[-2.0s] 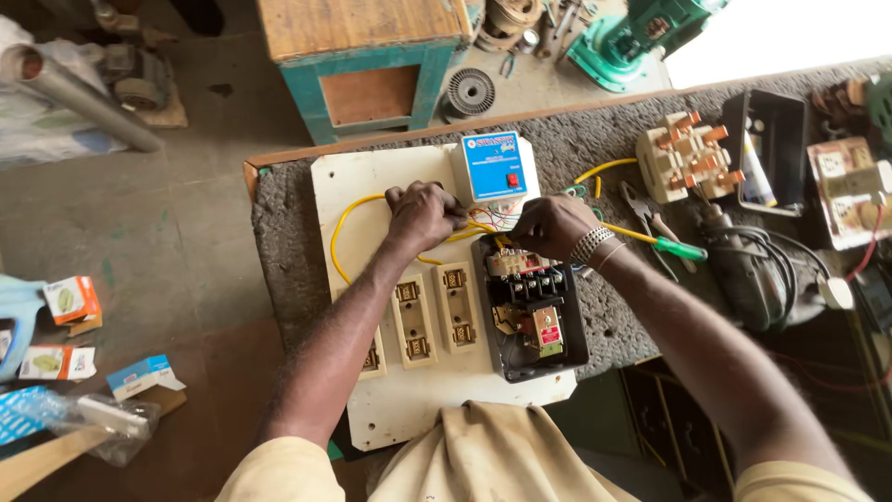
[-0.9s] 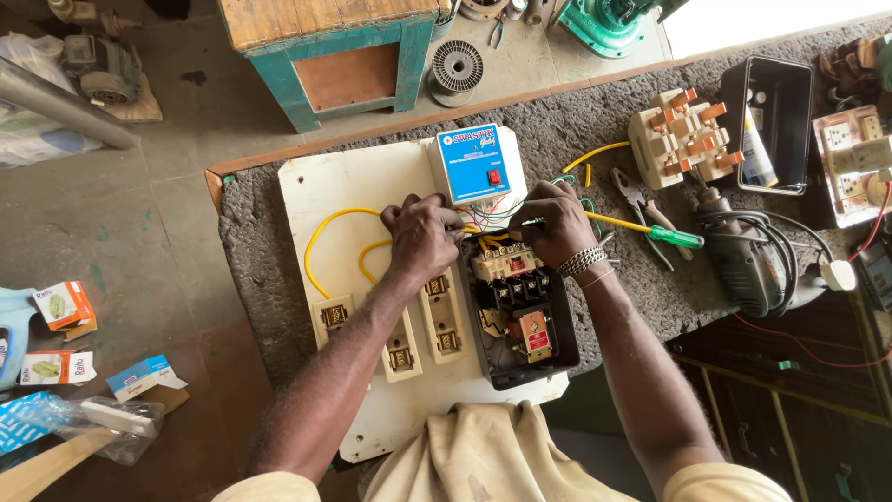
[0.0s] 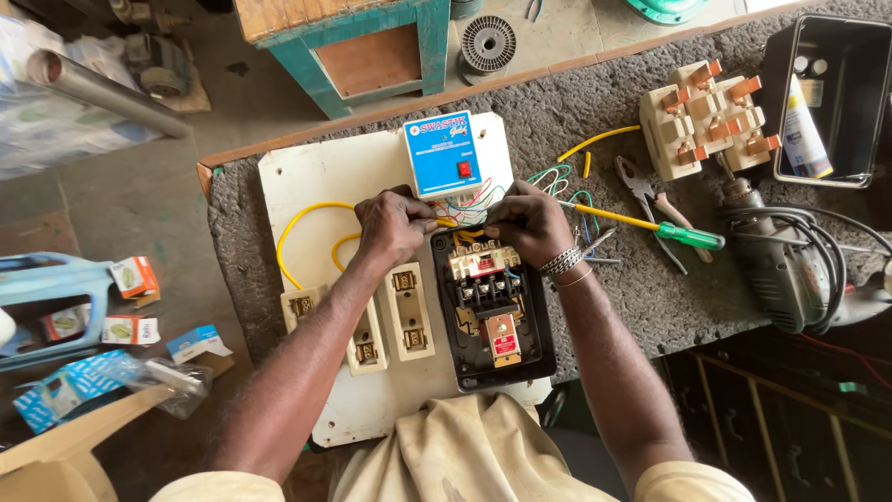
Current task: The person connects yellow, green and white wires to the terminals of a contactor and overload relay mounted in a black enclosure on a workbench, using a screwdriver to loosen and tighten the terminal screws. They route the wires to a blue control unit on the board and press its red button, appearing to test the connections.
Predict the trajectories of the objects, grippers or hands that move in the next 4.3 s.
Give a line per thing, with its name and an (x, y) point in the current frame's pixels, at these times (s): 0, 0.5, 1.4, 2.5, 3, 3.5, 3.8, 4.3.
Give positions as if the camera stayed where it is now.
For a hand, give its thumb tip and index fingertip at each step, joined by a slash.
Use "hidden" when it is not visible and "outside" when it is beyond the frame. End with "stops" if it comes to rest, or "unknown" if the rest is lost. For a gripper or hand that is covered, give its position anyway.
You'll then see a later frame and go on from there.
green-handled screwdriver with yellow shaft: (641, 223) (641, 223) (641, 223) (641, 223) (641, 223) (649, 233) (676, 241) (677, 291)
long yellow wire: (333, 205) (339, 201) (337, 200) (344, 199) (354, 198) stops
left hand: (433, 225)/(431, 219) (442, 221)/(445, 214) (490, 239)/(473, 226) (480, 231)/(478, 240) (477, 235)/(479, 239) (478, 239)/(482, 239) (482, 241)/(489, 239) (484, 239)/(498, 242)
right hand: (489, 233)/(491, 224) (495, 233)/(494, 222) (485, 263)/(493, 238) (581, 253)/(537, 247) (557, 273)/(546, 258) (696, 245)/(699, 235) (731, 276)/(754, 259) (843, 375)/(786, 297)

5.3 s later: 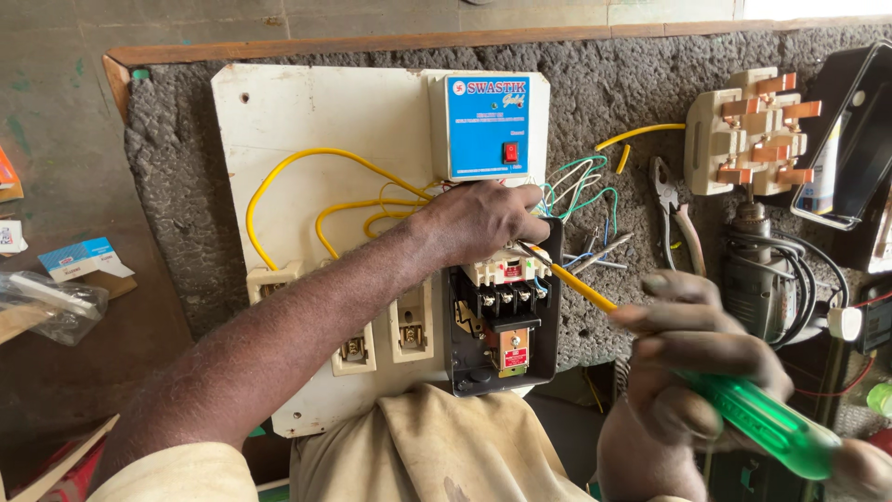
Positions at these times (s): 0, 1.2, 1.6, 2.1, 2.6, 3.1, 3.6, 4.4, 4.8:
green-handled screwdriver with yellow shaft: (662, 349) (646, 314) (659, 314) (660, 299) (649, 318) (638, 319) (659, 298) (764, 265) (751, 261)
left hand: (515, 227)/(518, 236) (519, 217)/(520, 230) (515, 214)/(527, 232) (514, 215)/(526, 232) (517, 218)/(527, 228) (516, 215)/(524, 225) (518, 211)/(526, 225) (496, 216)/(511, 231) (494, 218)/(512, 230)
right hand: (694, 422)/(674, 348) (742, 389)/(798, 347) (593, 291)/(657, 260) (594, 289)/(621, 264) (571, 289)/(600, 267) (559, 289)/(592, 262) (588, 286)/(596, 249) (689, 279)/(713, 251) (676, 282)/(700, 256)

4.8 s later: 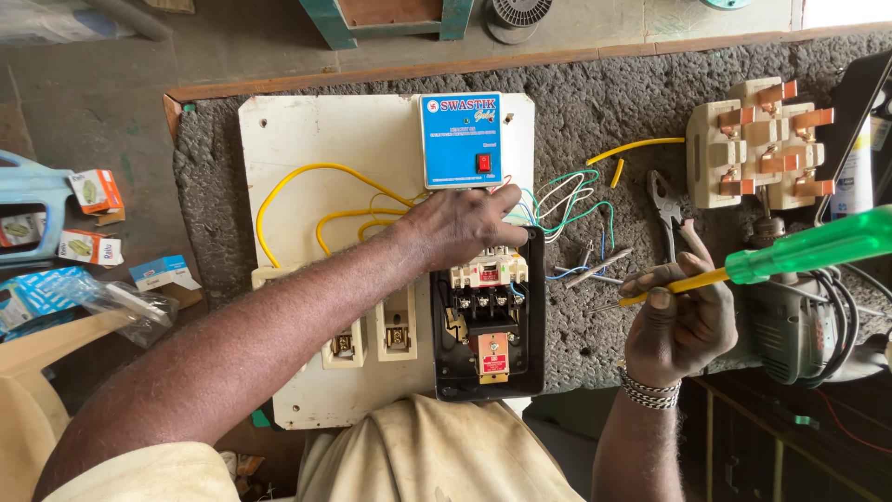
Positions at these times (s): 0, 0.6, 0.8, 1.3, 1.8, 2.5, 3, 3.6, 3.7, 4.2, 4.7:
green-handled screwdriver with yellow shaft: (739, 269) (748, 293) (745, 295) (739, 297) (749, 317) (794, 356) (617, 181) (625, 183) stops
left hand: (487, 229)/(505, 241) (478, 227)/(488, 237) (477, 224)/(491, 239) (469, 227)/(492, 239) (471, 225)/(491, 238) (467, 231)/(490, 239) (470, 233)/(493, 241) (480, 240)/(495, 244) (481, 238)/(496, 242) (481, 236)/(488, 239) (496, 234)/(493, 240)
right hand: (661, 291)/(688, 265) (679, 308)/(706, 292) (679, 308)/(707, 293) (673, 307)/(699, 291) (682, 324)/(711, 307) (716, 337)/(763, 321) (558, 254)/(563, 230) (506, 282)/(497, 243) (506, 287)/(498, 241) (504, 290)/(491, 245) (501, 288)/(490, 242)

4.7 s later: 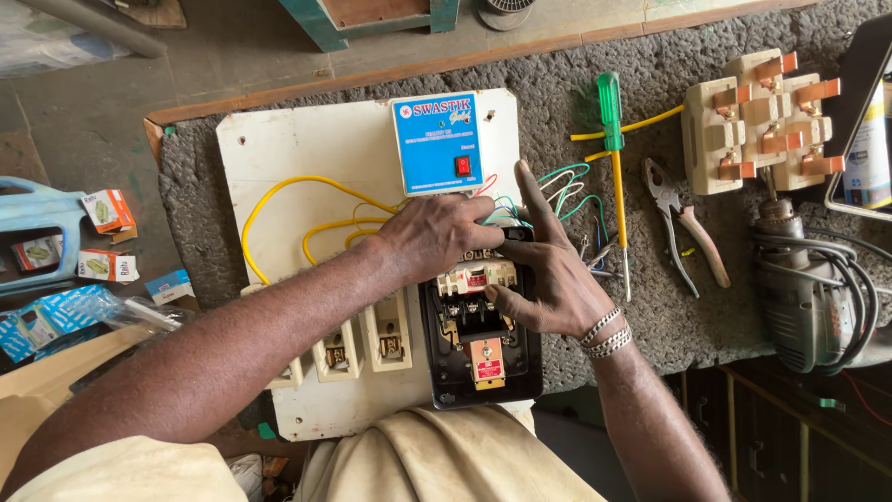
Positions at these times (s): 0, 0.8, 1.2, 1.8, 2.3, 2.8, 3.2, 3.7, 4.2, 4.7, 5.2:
green-handled screwdriver with yellow shaft: (617, 174) (617, 174) (617, 174) (617, 174) (622, 174) (725, 271) (681, 288) (669, 305) (647, 298) (662, 245) (609, 244)
left hand: (485, 236)/(483, 241) (477, 238)/(486, 245) (465, 240)/(479, 244) (443, 250)/(445, 239) (479, 238)/(472, 250) (491, 238)/(466, 249) (491, 233)/(476, 234) (487, 235)/(478, 236) (489, 234)/(474, 243) (490, 237)/(487, 244) (490, 232)/(490, 238)
right hand: (491, 293)/(479, 244) (490, 291)/(479, 244) (503, 261)/(495, 237) (499, 269)/(489, 245) (617, 190)/(635, 182) (795, 297)/(698, 278) (696, 303)/(620, 285) (686, 314)/(608, 301) (656, 305)/(585, 278) (708, 250)/(611, 255) (626, 267)/(555, 250)

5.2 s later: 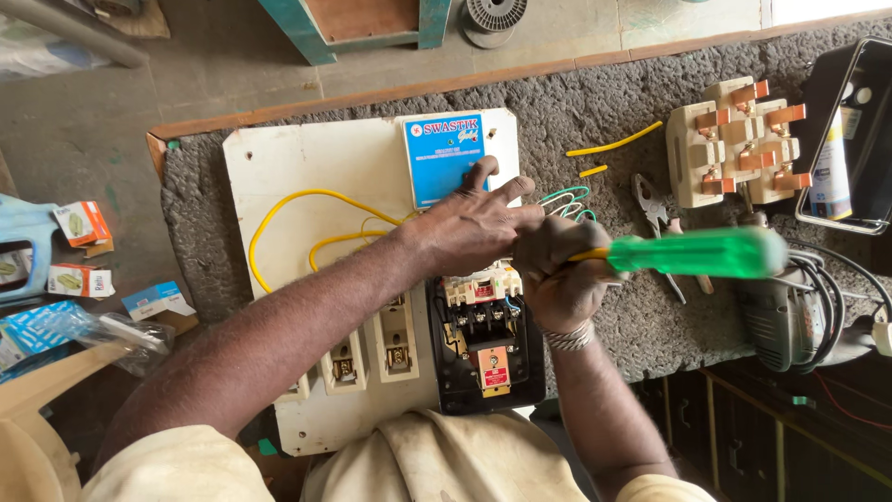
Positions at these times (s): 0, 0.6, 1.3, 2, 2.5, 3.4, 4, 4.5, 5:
green-handled screwdriver with yellow shaft: (613, 255) (603, 273) (727, 290) (606, 224) (608, 240) (598, 230) (598, 230) (602, 233) (749, 366)
left hand: (491, 244)/(490, 249) (505, 241)/(520, 253) (485, 250)/(479, 258) (489, 262)/(471, 260) (478, 255)/(469, 255) (498, 259)/(493, 261) (499, 263)/(490, 261) (482, 258)/(465, 259) (487, 251)/(465, 258)
right hand: (628, 276)/(558, 261) (625, 289)/(567, 284) (761, 312)/(667, 293) (587, 230)/(582, 235) (584, 250)/(596, 234) (497, 295)/(539, 234) (483, 296)/(538, 226) (609, 242)/(620, 224) (776, 390)/(703, 352)

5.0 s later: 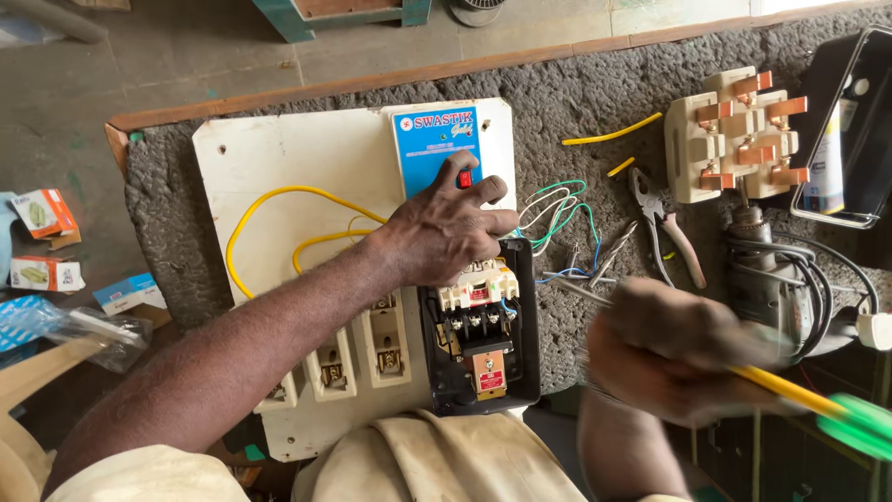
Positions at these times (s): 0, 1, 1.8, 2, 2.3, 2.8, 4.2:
green-handled screwdriver with yellow shaft: (753, 374) (654, 304) (634, 289) (625, 273) (680, 287) (686, 218) (593, 196)
long yellow wire: (307, 188) (305, 189) (306, 189) (306, 189) (306, 190) (305, 189) (282, 191)
left hand: (480, 248)/(457, 255) (473, 253)/(469, 256) (476, 254)/(471, 257) (475, 251)/(469, 256) (469, 254)/(459, 257) (477, 258)/(467, 256) (393, 219)/(403, 205)
right hand: (778, 398)/(705, 359) (637, 313)/(569, 299) (627, 293)/(555, 290) (625, 283)/(553, 278) (671, 297)/(593, 287) (672, 237)/(603, 240) (596, 220)/(615, 203)

